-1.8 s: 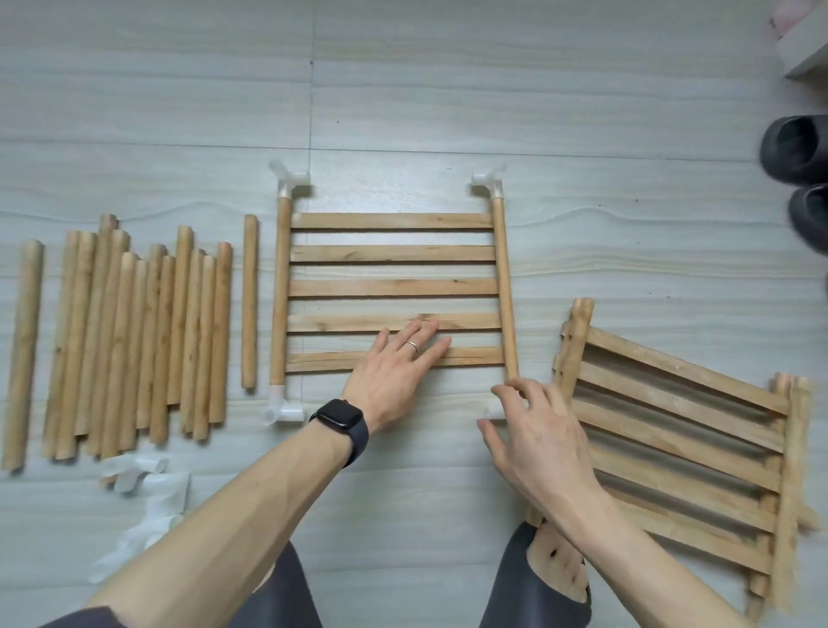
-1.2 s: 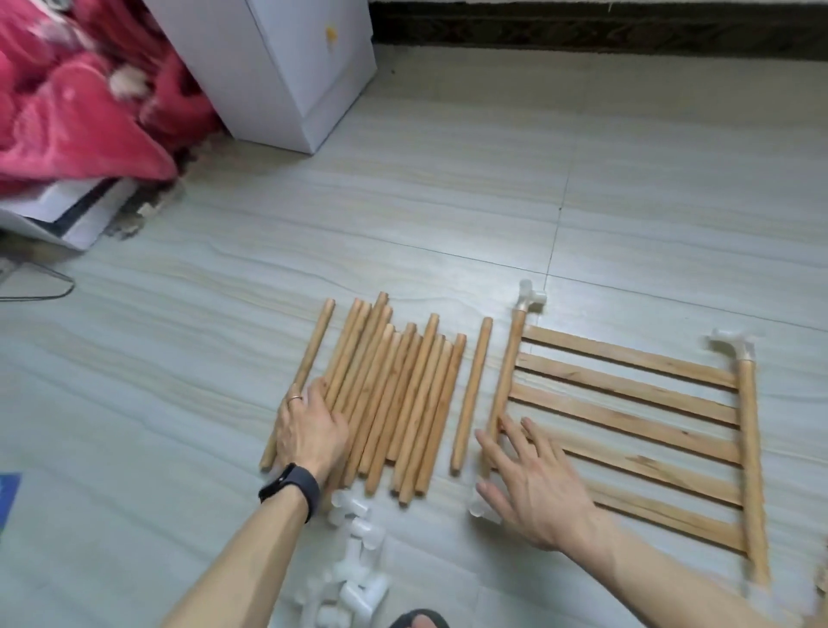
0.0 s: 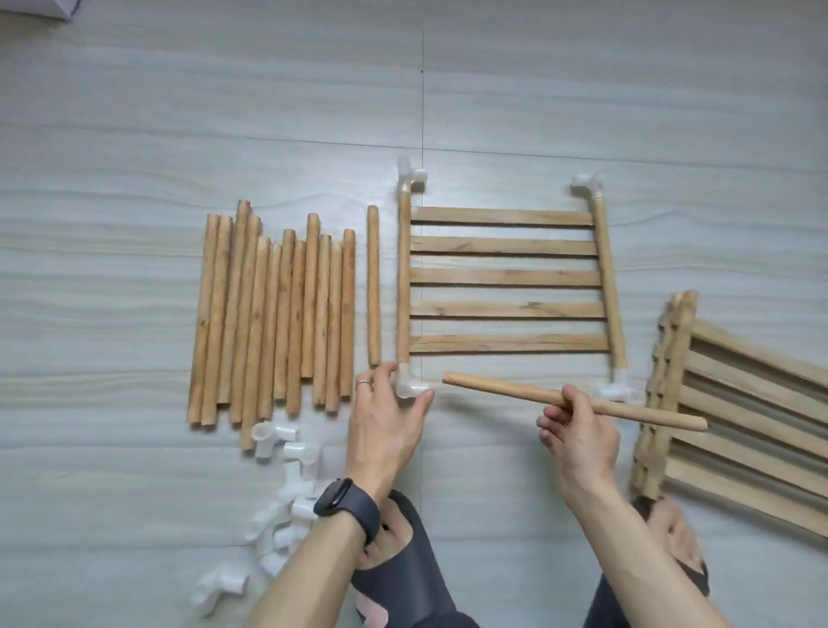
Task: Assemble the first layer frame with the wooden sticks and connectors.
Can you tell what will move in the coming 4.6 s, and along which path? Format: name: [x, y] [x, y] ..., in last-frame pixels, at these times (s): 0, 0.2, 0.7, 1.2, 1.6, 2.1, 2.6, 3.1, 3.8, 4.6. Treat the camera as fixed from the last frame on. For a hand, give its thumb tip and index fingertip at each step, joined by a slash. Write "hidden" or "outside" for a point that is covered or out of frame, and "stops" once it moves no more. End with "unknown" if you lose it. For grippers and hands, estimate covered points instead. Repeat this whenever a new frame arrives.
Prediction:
slatted wooden shelf panel: [506, 277] [506, 277] [510, 282] [507, 282] [487, 261] [468, 230] [467, 226] [466, 228] [458, 235] [495, 213]
long wooden stick: [574, 401] [555, 416] [528, 405] [542, 403] [518, 364] [522, 320] [525, 319] [514, 324] [503, 334] [535, 316]
white plastic corner connector: [618, 390] [618, 390] [618, 390] [618, 390] [615, 367] [600, 318] [624, 318] [599, 321] [601, 337] [645, 330]
white plastic corner connector: [591, 184] [591, 184] [591, 184] [591, 184] [582, 166] [550, 130] [545, 126] [550, 124] [551, 140] [612, 99]
left hand: [427, 387]/[396, 360] [414, 387]/[395, 368] [409, 388]/[391, 374] [474, 403]/[459, 365] [525, 376]/[495, 364] [522, 331]/[491, 328] [522, 332]/[492, 329] [519, 337]/[492, 333] [538, 297]/[532, 274] [602, 285]/[620, 260]
right hand: [563, 388]/[557, 399] [545, 404]/[539, 414] [517, 394]/[510, 406] [547, 400]/[537, 434] [598, 357]/[605, 376] [599, 309]/[592, 317] [646, 304]/[617, 311] [604, 310]/[593, 322] [600, 325]/[576, 323] [656, 300]/[617, 302]

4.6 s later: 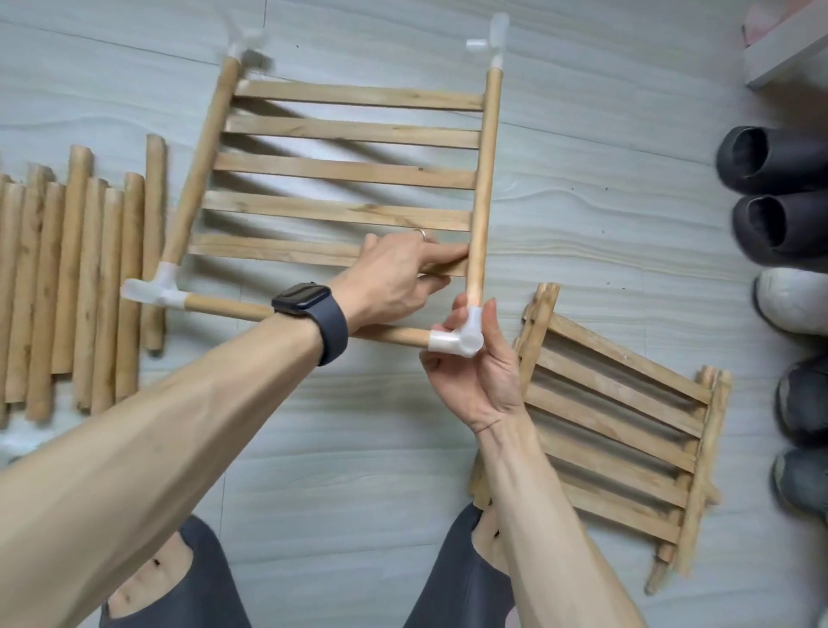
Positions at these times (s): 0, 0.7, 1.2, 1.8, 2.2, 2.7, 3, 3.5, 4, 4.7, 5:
slatted wooden shelf panel: [343, 172] [347, 203] [314, 220] [341, 245] [344, 245] [355, 245] [352, 236] [347, 216] [355, 217] [403, 209] [345, 168]
long wooden stick: [307, 321] [362, 359] [308, 364] [318, 385] [333, 379] [351, 375] [352, 365] [347, 345] [365, 342] [328, 282] [210, 170]
white plastic corner connector: [464, 338] [504, 342] [454, 360] [457, 364] [458, 367] [460, 371] [460, 359] [453, 341] [439, 344] [417, 348] [277, 304]
white plastic corner connector: [493, 43] [466, 30] [436, 121] [464, 156] [460, 146] [453, 136] [445, 125] [453, 104] [449, 102] [544, 172] [492, 222]
left hand: [445, 274]/[469, 245] [440, 307]/[489, 253] [356, 376]/[367, 299] [359, 399]/[376, 330] [373, 394]/[387, 313] [235, 385]/[228, 293] [230, 381]/[218, 296] [202, 329]/[220, 266] [225, 348]/[227, 292] [204, 199]/[199, 107] [277, 242]/[248, 200]
right hand: [477, 303]/[447, 299] [501, 287]/[490, 304] [477, 269]/[469, 290] [444, 412]/[439, 336] [461, 378]/[446, 330] [482, 385]/[465, 323] [487, 370]/[476, 316] [464, 334]/[459, 295] [483, 316]/[470, 285] [408, 353]/[446, 306] [280, 299]/[329, 279]

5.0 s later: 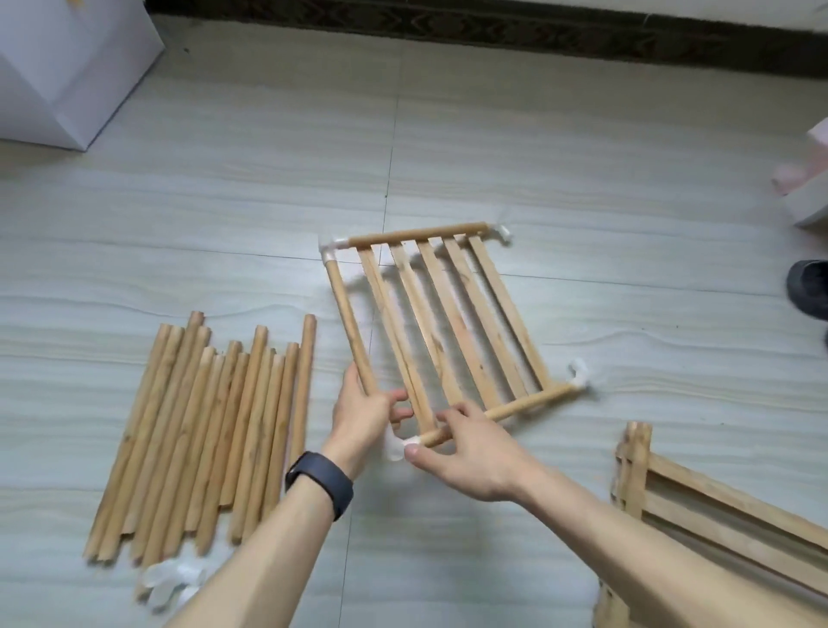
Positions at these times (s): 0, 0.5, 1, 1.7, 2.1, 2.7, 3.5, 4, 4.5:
slatted wooden shelf panel: [446, 330] [442, 385] [461, 372] [462, 378] [464, 377] [460, 371] stops
long wooden stick: [356, 343] [380, 289] [436, 282] [461, 284] [467, 283] [448, 277] stops
long wooden stick: [128, 440] [128, 440] [128, 440] [128, 440] [128, 440] [128, 440] [209, 374] [499, 511] [477, 520]
white plastic corner connector: [400, 447] [455, 241] [349, 294] [372, 276] [377, 274] [361, 274] stops
white plastic corner connector: [580, 377] [446, 559] [379, 513] [345, 485] [351, 474] [347, 481] [342, 490] stops
left hand: [397, 392]/[376, 360] [334, 326]/[368, 305] [360, 371]/[360, 341] [351, 476]/[339, 465] [349, 458]/[335, 460] [372, 496]/[350, 491] [156, 440]/[157, 427] [342, 427]/[332, 418] [352, 425]/[345, 424]
right hand: [405, 444]/[436, 421] [512, 489]/[485, 440] [466, 466]/[477, 449] [434, 449]/[450, 447] [444, 463]/[452, 432] [436, 473]/[463, 452] [306, 447]/[337, 438] [499, 506]/[489, 500] [482, 504]/[471, 519]

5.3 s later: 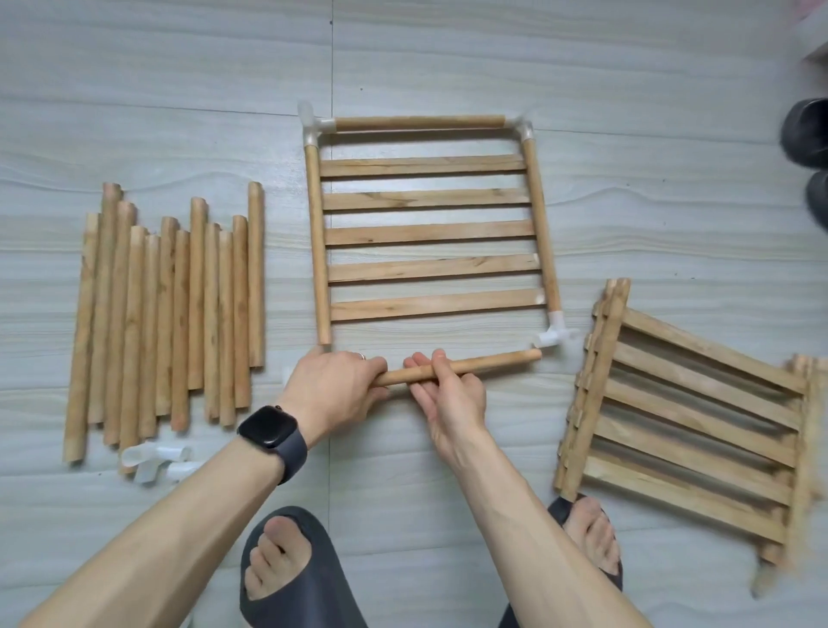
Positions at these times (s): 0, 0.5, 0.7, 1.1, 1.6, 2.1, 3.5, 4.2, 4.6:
slatted wooden shelf panel: [431, 233] [428, 233] [427, 233] [426, 232] [424, 232] [415, 249] [411, 229] [411, 231] [405, 227]
long wooden stick: [420, 123] [420, 123] [420, 123] [420, 123] [420, 123] [380, 140] [333, 142] [302, 175] [286, 183]
long wooden stick: [433, 370] [430, 358] [426, 361] [429, 356] [433, 357] [447, 374] [512, 300] [527, 271] [523, 255]
white plastic corner connector: [312, 126] [312, 126] [312, 126] [312, 126] [312, 126] [275, 167] [261, 212] [243, 270] [235, 274]
white plastic corner connector: [292, 377] [292, 363] [293, 372] [295, 369] [314, 365] hidden [440, 388] [481, 387] [487, 371]
left hand: [393, 382]/[374, 374] [392, 366]/[388, 350] [390, 371]/[389, 352] [391, 368]/[400, 339] [411, 362]/[415, 339] [394, 367]/[394, 348] [412, 376]/[408, 355] [458, 377]/[447, 367] [459, 359]/[449, 358]
right hand: [435, 351]/[426, 358] [576, 320]/[570, 317] [573, 324]/[559, 328] [572, 323]/[557, 329] [563, 321]/[553, 322] [486, 318]/[499, 299] [428, 392]/[444, 381] [467, 388]/[486, 351] [471, 373]/[489, 337]

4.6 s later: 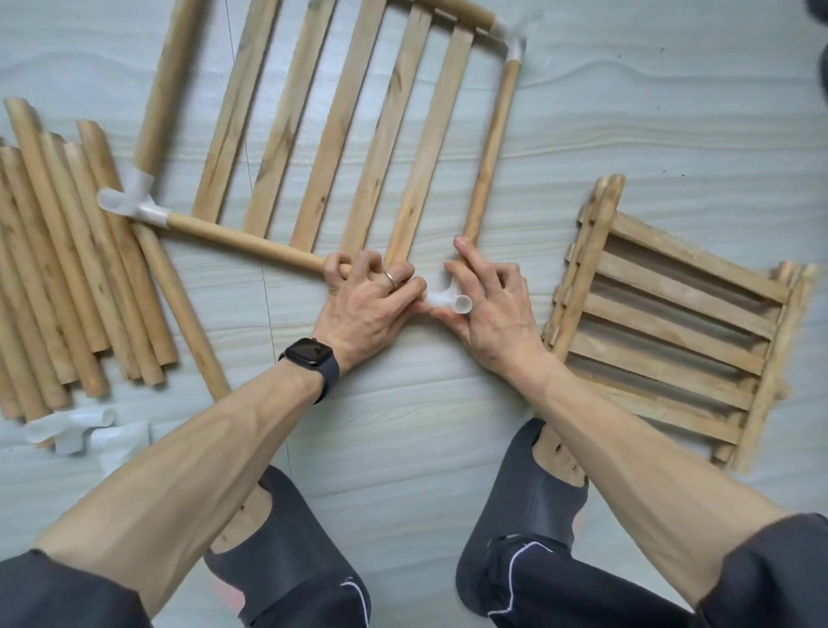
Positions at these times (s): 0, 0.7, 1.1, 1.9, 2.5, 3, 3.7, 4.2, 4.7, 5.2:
slatted wooden shelf panel: [339, 123] [318, 141] [298, 172] [333, 116] [365, 135] [371, 151] [374, 161] [371, 170] [376, 171] [369, 181]
long wooden stick: [168, 65] [144, 107] [121, 155] [157, 69] outside outside outside outside [368, 0] [389, 23]
long wooden stick: [490, 155] [475, 150] [457, 163] [477, 163] [424, 278] [412, 292] [400, 299] [381, 310] [386, 313] [362, 326]
white plastic corner connector: [133, 201] [118, 223] [109, 238] [111, 190] outside [103, 8] [107, 9] outside outside outside
white plastic corner connector: [452, 299] [416, 309] [395, 315] [385, 301] hidden hidden hidden hidden hidden [141, 422]
left hand: [418, 288]/[408, 288] [414, 284]/[404, 281] [405, 273]/[399, 277] [403, 284]/[394, 279] [354, 330]/[310, 243] [307, 325]/[299, 247] [295, 319]/[280, 242] [255, 309]/[270, 251] [261, 320]/[279, 250] [355, 328]/[372, 233]
right hand: [432, 303]/[453, 260] [436, 298]/[454, 233] [431, 285]/[452, 232] [452, 296]/[444, 253] [362, 316]/[361, 243] [368, 315]/[366, 232] [380, 316]/[368, 237] [494, 318]/[468, 229] [510, 309]/[493, 257] [479, 351]/[478, 282]

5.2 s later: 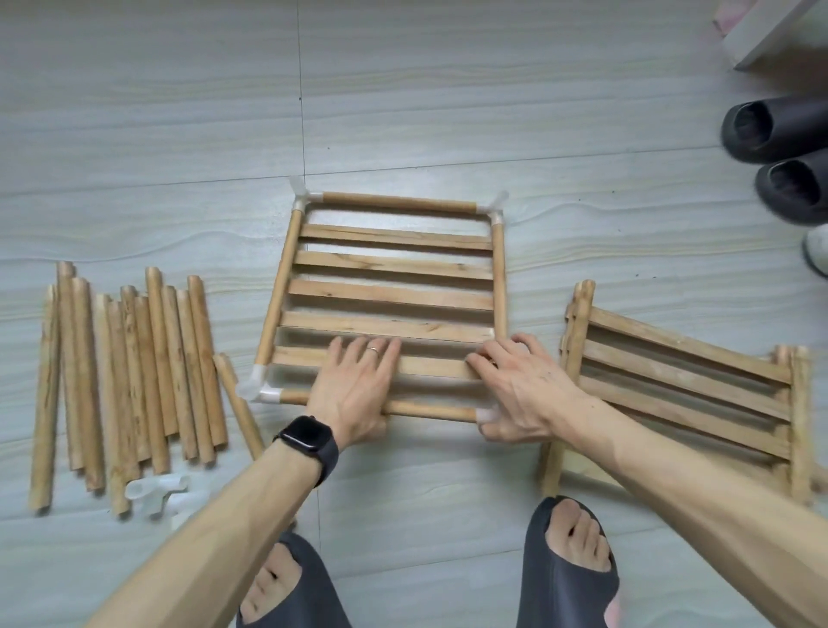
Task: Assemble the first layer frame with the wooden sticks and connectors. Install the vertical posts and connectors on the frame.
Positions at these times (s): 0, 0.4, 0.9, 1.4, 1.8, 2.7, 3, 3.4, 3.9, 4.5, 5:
slatted wooden shelf panel: [391, 295] [396, 303] [390, 300] [390, 287] [389, 291] [396, 342] stops
long wooden stick: [400, 203] [406, 210] [395, 208] [377, 199] [372, 201] [377, 237] stops
long wooden stick: [386, 407] [386, 415] [389, 410] [402, 393] [406, 394] [412, 456] stops
short wooden stick: [254, 438] [254, 438] [254, 438] [254, 438] [254, 438] [254, 438] [254, 438] [258, 444] [287, 346] [381, 291] [378, 246]
white plastic corner connector: [304, 197] [314, 204] [301, 213] [261, 212] [247, 220] [218, 259] stops
white plastic corner connector: [256, 388] [267, 394] [264, 402] hidden hidden hidden hidden [220, 534] stops
left hand: [380, 408]/[393, 332] [408, 424]/[420, 372] [407, 418]/[417, 373] [291, 393]/[305, 360] [293, 398]/[306, 377] [361, 417]/[312, 364] [367, 424]/[317, 369] [235, 396]/[217, 372] [248, 303]/[205, 254] [321, 301]/[282, 278] [320, 341]/[285, 304]
right hand: [483, 426]/[480, 368] [494, 408]/[481, 380] [490, 395]/[476, 369] [509, 375]/[494, 352] [501, 364]/[489, 347] [451, 408]/[454, 353] [461, 410]/[453, 360] [376, 411]/[363, 355] [388, 455]/[369, 391] [436, 276]/[435, 289] [400, 217]/[403, 236]

